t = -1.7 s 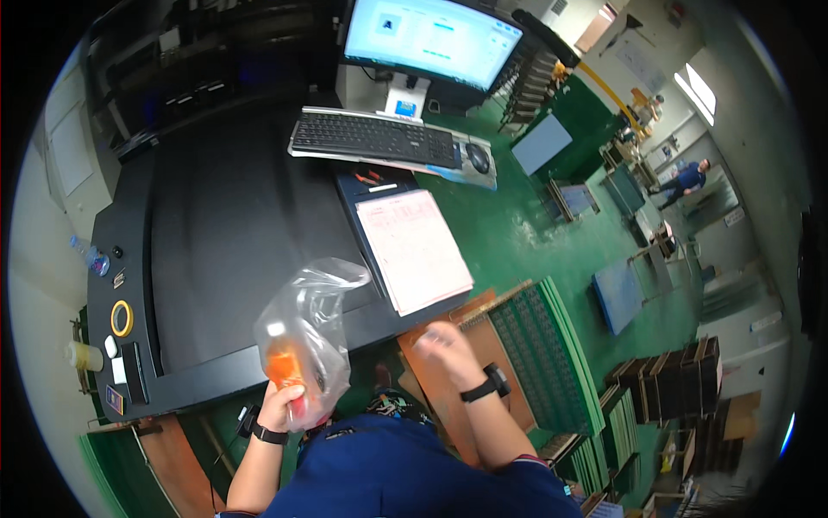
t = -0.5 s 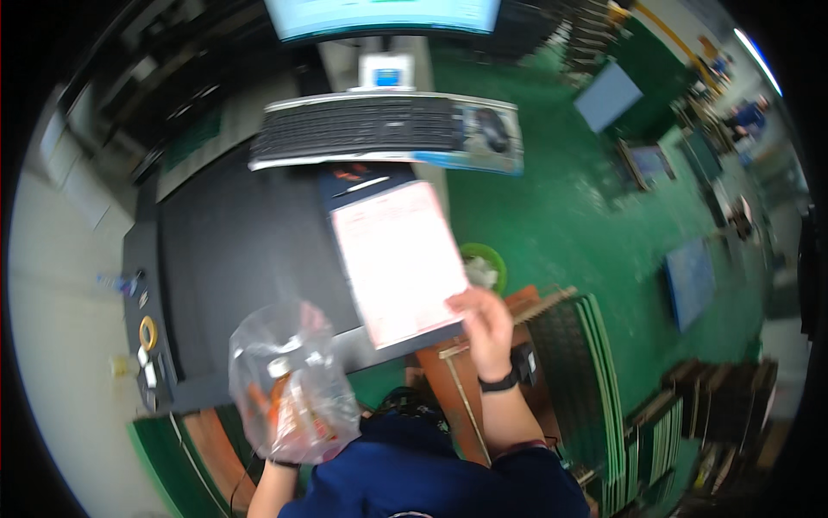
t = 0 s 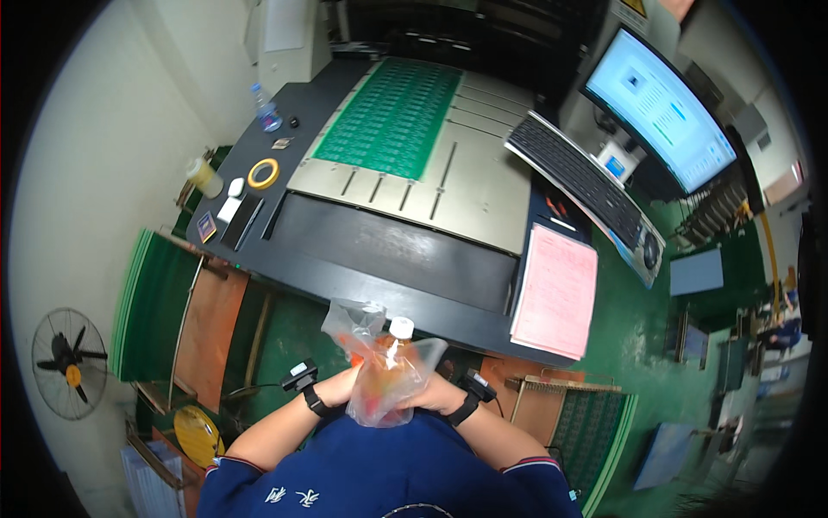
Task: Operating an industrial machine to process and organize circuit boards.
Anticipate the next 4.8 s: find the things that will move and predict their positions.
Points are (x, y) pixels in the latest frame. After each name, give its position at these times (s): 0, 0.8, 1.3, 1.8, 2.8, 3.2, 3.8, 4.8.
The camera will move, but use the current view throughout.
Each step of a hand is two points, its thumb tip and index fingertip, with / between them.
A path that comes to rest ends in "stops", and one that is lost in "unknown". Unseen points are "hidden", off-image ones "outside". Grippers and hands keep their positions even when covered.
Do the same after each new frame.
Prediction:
orange drink bottle: (386, 369) (299, 350) (254, 279) (197, 231) (191, 210) stops
clear plastic bag: (380, 365) (339, 384) (475, 389) (463, 411) (386, 376) (320, 353) (392, 347) (574, 343)
left hand: (378, 368)/(395, 364) (256, 309)/(261, 295) (237, 248)/(229, 246) (178, 202)/(171, 203) (231, 234)/(227, 221) (320, 315)/(343, 319) (411, 311)/(419, 297) (412, 341)/(391, 310)
right hand: (392, 406)/(379, 352) (350, 421)/(336, 378) (479, 386)/(478, 373) (484, 401)/(479, 394) (419, 359)/(414, 356) (322, 346)/(307, 319) (406, 341)/(410, 309) (586, 341)/(583, 339)

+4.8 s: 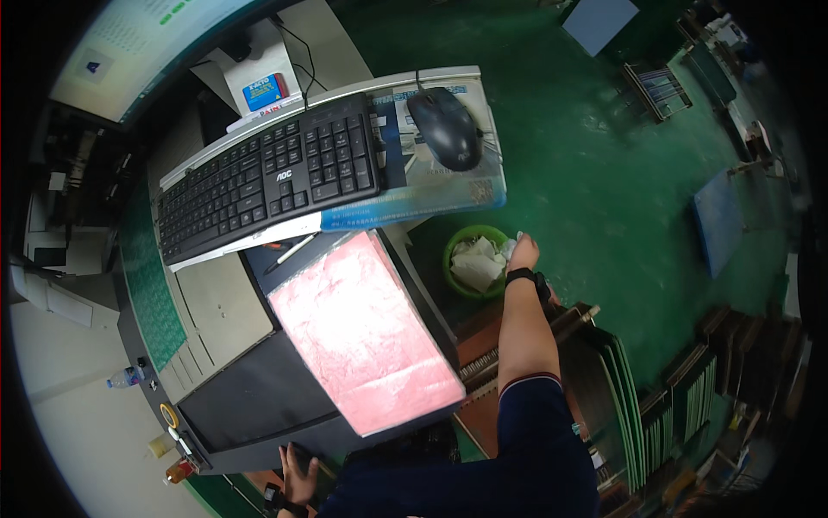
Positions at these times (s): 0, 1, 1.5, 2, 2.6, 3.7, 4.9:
clear plastic bag: (508, 249) (484, 259) hidden hidden hidden hidden hidden
left hand: (314, 461)/(286, 446) (311, 459)/(295, 442) (315, 516)/(333, 502) outside/(318, 517) outside outside outside
right hand: (521, 235)/(517, 234) (529, 235)/(528, 229) (359, 475)/(351, 456) outside outside outside outside

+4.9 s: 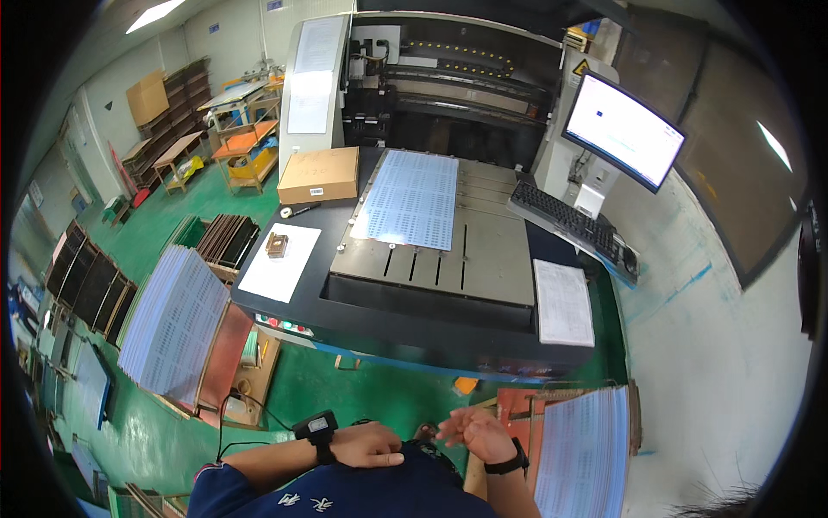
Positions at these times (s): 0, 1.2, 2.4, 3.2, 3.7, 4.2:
light blue circuit board panel: (409, 199) (401, 183) (441, 173) (415, 198) (403, 174) (392, 171)
left hand: (398, 459)/(383, 457) (378, 272)/(378, 273) (382, 187)/(384, 194) (377, 253)/(376, 249) (381, 266)/(382, 255) (387, 260)/(388, 249)
right hand: (472, 423)/(451, 415) (467, 257)/(465, 262) (495, 292)/(492, 295) (477, 272)/(475, 269) (454, 277)/(458, 268) (453, 278)/(456, 266)

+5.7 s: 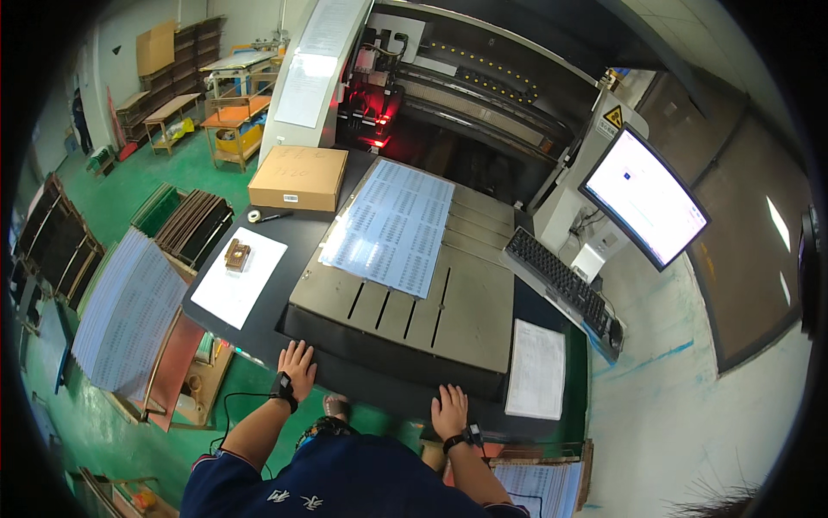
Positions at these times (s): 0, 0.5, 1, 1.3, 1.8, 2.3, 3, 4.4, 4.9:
left hand: (313, 367)/(310, 348) (295, 499)/(287, 504) outside outside outside outside unknown
right hand: (436, 401)/(442, 388) (440, 396)/(444, 381) (394, 391)/(404, 379) (263, 480)/(260, 474) (243, 500)/(247, 500) unknown

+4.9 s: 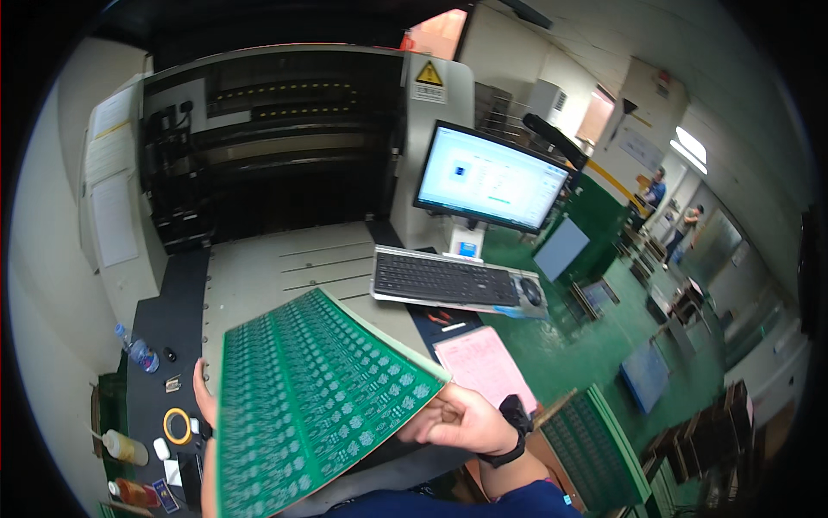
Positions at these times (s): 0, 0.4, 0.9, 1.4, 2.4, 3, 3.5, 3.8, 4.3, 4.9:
green circuit board panel: (310, 395) (307, 322) (278, 365) (246, 332) (275, 332) (275, 332) (275, 332) hidden hidden hidden
left hand: (227, 382)/(198, 360) (219, 343)/(230, 349) (257, 466)/(254, 464) (275, 478)/(274, 479) unknown
right hand: (428, 427)/(410, 386) (402, 417)/(399, 407) (373, 366)/(364, 372) (329, 381)/(331, 361) (405, 484)/(399, 474) outside outside outside outside outside

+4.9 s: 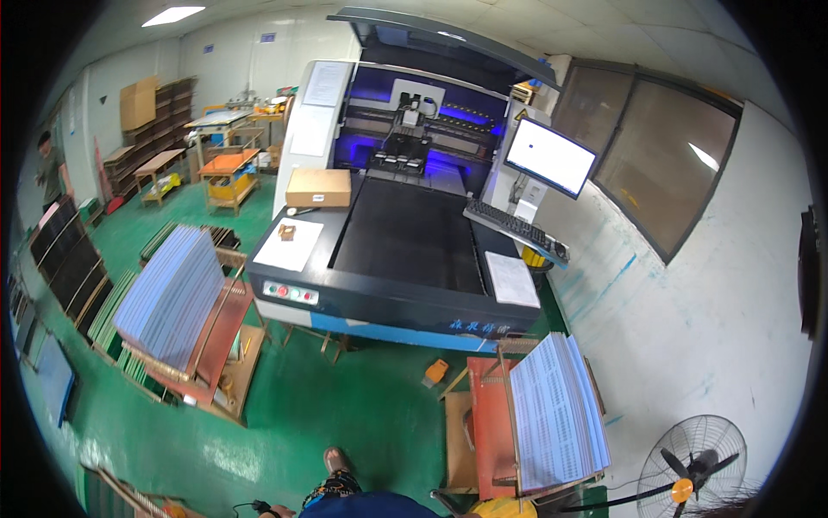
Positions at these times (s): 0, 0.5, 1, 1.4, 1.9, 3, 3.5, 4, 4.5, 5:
left hand: (293, 511)/(290, 511) (304, 396)/(302, 401) (283, 447)/(277, 448) (357, 374)/(353, 379) (364, 313)/(360, 316) (345, 292)/(329, 292) (341, 289)/(326, 289) (340, 301)/(325, 292) (296, 302)/(291, 317) (298, 299)/(301, 317)
right hand: outside (473, 406)/(465, 415) (509, 330)/(511, 332) (464, 284)/(457, 289) (467, 305)/(459, 315) (459, 312)/(461, 314) (449, 303)/(450, 304) (460, 301)/(460, 303) (465, 310)/(463, 309) (470, 313)/(466, 309)

